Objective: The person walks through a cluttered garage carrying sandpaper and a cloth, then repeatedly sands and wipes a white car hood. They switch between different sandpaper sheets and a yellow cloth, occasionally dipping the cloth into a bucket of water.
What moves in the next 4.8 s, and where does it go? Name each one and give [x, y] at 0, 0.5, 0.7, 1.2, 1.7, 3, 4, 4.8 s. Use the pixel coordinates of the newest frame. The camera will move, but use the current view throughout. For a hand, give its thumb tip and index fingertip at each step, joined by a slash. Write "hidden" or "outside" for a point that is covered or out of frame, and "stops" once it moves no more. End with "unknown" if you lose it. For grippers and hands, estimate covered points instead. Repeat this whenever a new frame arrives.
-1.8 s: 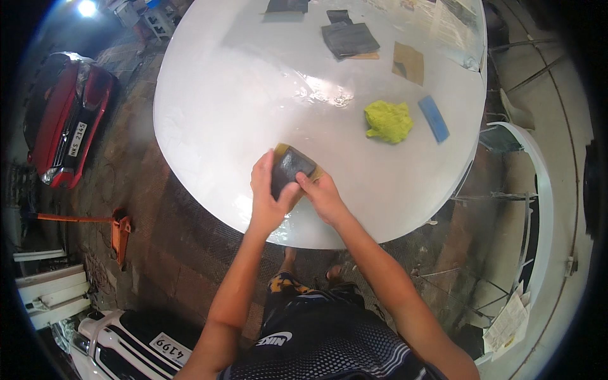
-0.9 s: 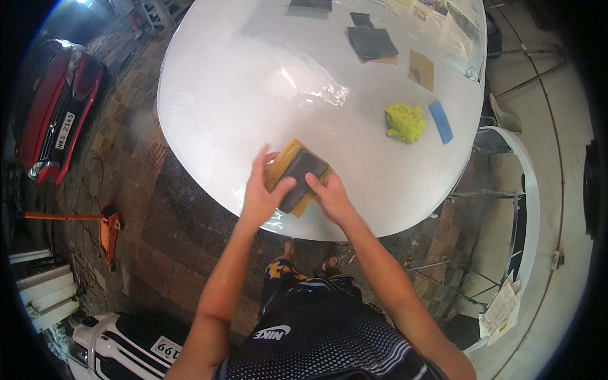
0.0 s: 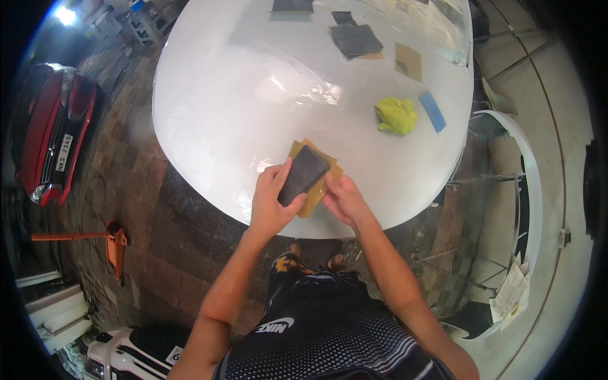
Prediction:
black sanding block: [303, 175] [293, 177] [302, 186] [261, 173] [267, 179] [302, 176] [310, 164] [298, 152]
tan sandpaper sheet: [313, 179] [310, 191] [312, 180] [310, 192] [303, 192] [310, 178] [323, 166] hidden
left hand: [300, 197]/[289, 158] [304, 200]/[287, 161] [306, 206]/[293, 165] [290, 188]/[273, 167] [293, 190]/[272, 174] [312, 191]/[281, 157] [307, 187]/[293, 151] [300, 167]/[296, 140]
right hand: [327, 172]/[313, 167] [326, 168]/[310, 166] [327, 168]/[311, 165] [330, 168]/[312, 171] [312, 181]/[310, 172] [323, 176]/[315, 167] [311, 164]/[313, 156] [363, 129]/[378, 103]

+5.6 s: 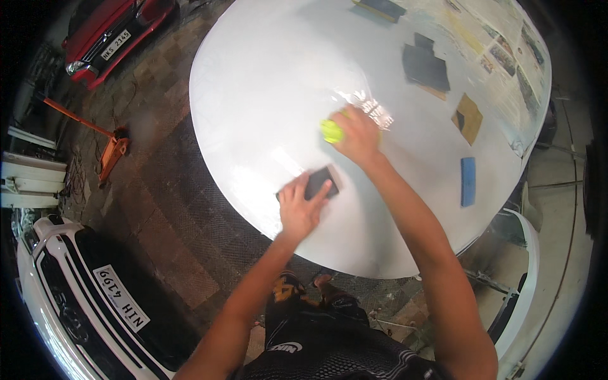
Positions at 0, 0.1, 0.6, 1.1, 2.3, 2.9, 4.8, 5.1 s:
black sanding block: [314, 185] [319, 192] [293, 94] [348, 161] [359, 147] [289, 143] [243, 189] [301, 210]
yellow cloth: [340, 130] [309, 111] [445, 156] [446, 161] [439, 151] [433, 144] [437, 146] [443, 146]
left hand: [324, 198]/[330, 181] [329, 207]/[337, 190] [299, 98]/[299, 82] [346, 152]/[354, 135] [362, 163]/[359, 142] [311, 148]/[304, 134] [286, 200]/[273, 199] [310, 213]/[299, 202]
right hand: [331, 131]/[337, 118] [305, 116]/[310, 105] [433, 160]/[449, 150] [431, 166]/[448, 156] [419, 153]/[434, 139] [422, 150]/[439, 135] [431, 144]/[447, 131] [432, 143]/[450, 131]

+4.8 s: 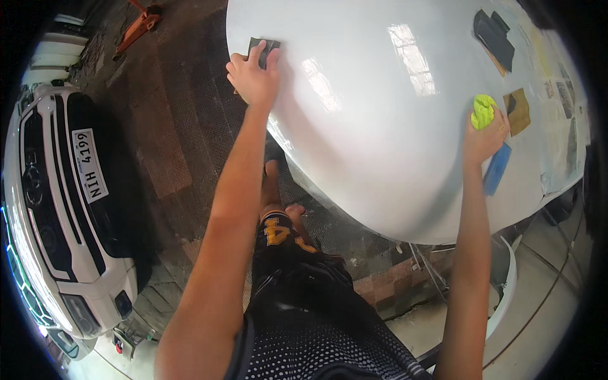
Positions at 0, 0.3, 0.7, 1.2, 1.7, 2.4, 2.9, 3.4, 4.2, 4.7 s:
black sanding block: [261, 55] [313, 101] [291, 85] [259, 63] [266, 89] [383, 190] [353, 171] [293, 118] [339, 139] [277, 91]
yellow cloth: [483, 111] [487, 117] [489, 118] [486, 108] [481, 97] [444, 141] [424, 116] [477, 93] [477, 98] [470, 94]
left hand: [302, 85]/[288, 78] [322, 108]/[314, 92] [303, 91]/[299, 79] [283, 69]/[269, 58] [297, 97]/[279, 85] [381, 187]/[383, 176] [359, 163]/[359, 150] [304, 118]/[293, 113] [340, 135]/[336, 125] [304, 103]/[287, 97]
right hand: [474, 111]/[495, 107] [475, 112]/[498, 111] [479, 114]/[500, 114] [477, 108]/[498, 108] [468, 96]/[491, 91] [432, 142]/[449, 126] [416, 118]/[432, 104] [464, 92]/[482, 86] [465, 95]/[484, 89] [459, 93]/[478, 84]

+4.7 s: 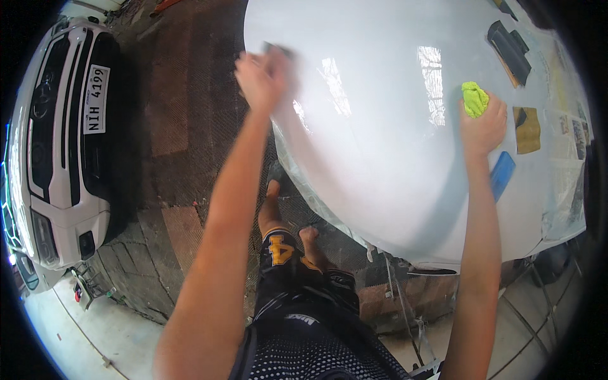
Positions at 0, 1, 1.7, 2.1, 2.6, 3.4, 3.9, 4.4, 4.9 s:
black sanding block: [272, 60] [326, 95] [267, 28] [269, 25] [367, 28] [410, 16] [408, 143] [385, 110] [293, 25]
yellow cloth: [474, 99] [477, 104] [460, 96] [460, 96] [465, 99] [472, 105] [476, 108] [473, 105] [466, 91]
left hand: [296, 76]/[281, 68] [321, 93]/[312, 88] [295, 33]/[287, 30] [301, 37]/[291, 37] [378, 39]/[369, 30] [416, 24]/[414, 17] [420, 125]/[425, 111] [393, 117]/[390, 104] [327, 36]/[320, 30]
right hand: [462, 98]/[483, 89] [467, 103]/[487, 95] [452, 100]/[474, 90] [453, 100]/[473, 91] [457, 98]/[475, 92] [459, 102]/[481, 98] [466, 104]/[486, 102] [464, 104]/[484, 98] [458, 95]/[480, 87]

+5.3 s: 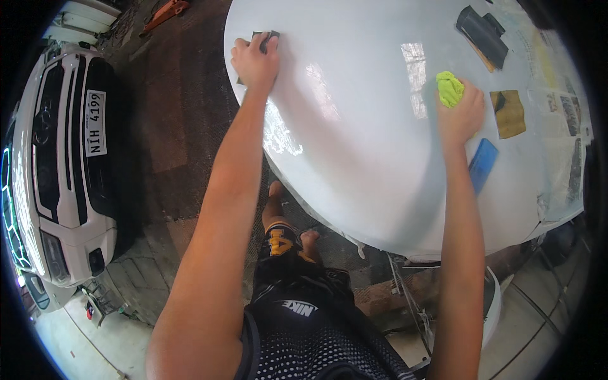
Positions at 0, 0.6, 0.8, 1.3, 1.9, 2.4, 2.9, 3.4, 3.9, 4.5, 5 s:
black sanding block: [262, 47] [350, 169] [240, 65] [294, 112] [289, 77] [258, 28] [288, 59] [294, 78] outside [331, 91] [272, 6]
yellow cloth: [449, 88] [466, 101] [454, 86] [464, 96] [470, 101] [473, 111] [478, 121] [479, 129] [465, 110] [464, 120] [461, 109]
left hand: [293, 52]/[286, 49] [350, 142]/[341, 130] [274, 71]/[265, 74] [299, 117]/[291, 105] [306, 91]/[304, 80] [274, 33]/[267, 30] [291, 54]/[284, 49] [301, 72]/[300, 59] [291, 6]/[284, 8] [346, 73]/[338, 68] [305, 11]/[297, 1]
right hand: [443, 93]/[463, 83] [456, 102]/[476, 93] [449, 91]/[469, 81] [458, 95]/[478, 86] [464, 105]/[482, 96] [468, 122]/[484, 110] [473, 132]/[489, 119] [471, 135]/[488, 124] [458, 124]/[477, 112] [453, 132]/[475, 120] [452, 124]/[473, 112]

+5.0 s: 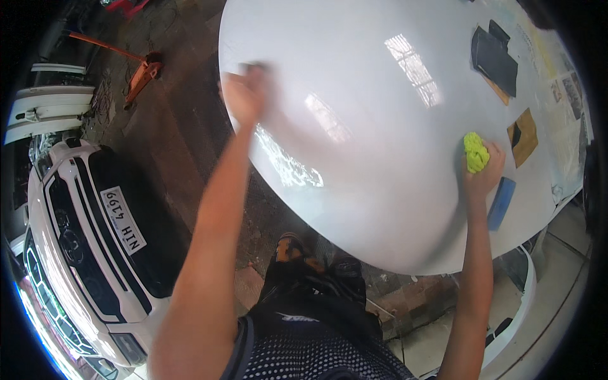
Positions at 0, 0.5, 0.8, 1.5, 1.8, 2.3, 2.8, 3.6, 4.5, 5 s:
black sanding block: [252, 78] [236, 96] [253, 184] [192, 201] [196, 176] [166, 160] [143, 172] outside [281, 25] outside
yellow cloth: [475, 152] [473, 145] [484, 180] [484, 180] [484, 180] [483, 163] [466, 150] outside outside outside
left hand: [291, 74]/[274, 60] [244, 82]/[237, 82] [255, 170]/[249, 149] [194, 223]/[169, 186] [200, 202]/[170, 172] [168, 172]/[155, 152] [144, 167]/[143, 170] [187, 2]/outside [279, 28]/[282, 22] outside
right hand: [466, 154]/[485, 142] [464, 143]/[482, 132] [433, 151]/[464, 141] [193, 208]/[200, 186] [195, 181]/[208, 170] [475, 149]/[507, 179] [469, 151]/[485, 167] outside [274, 41]/[284, 39] outside

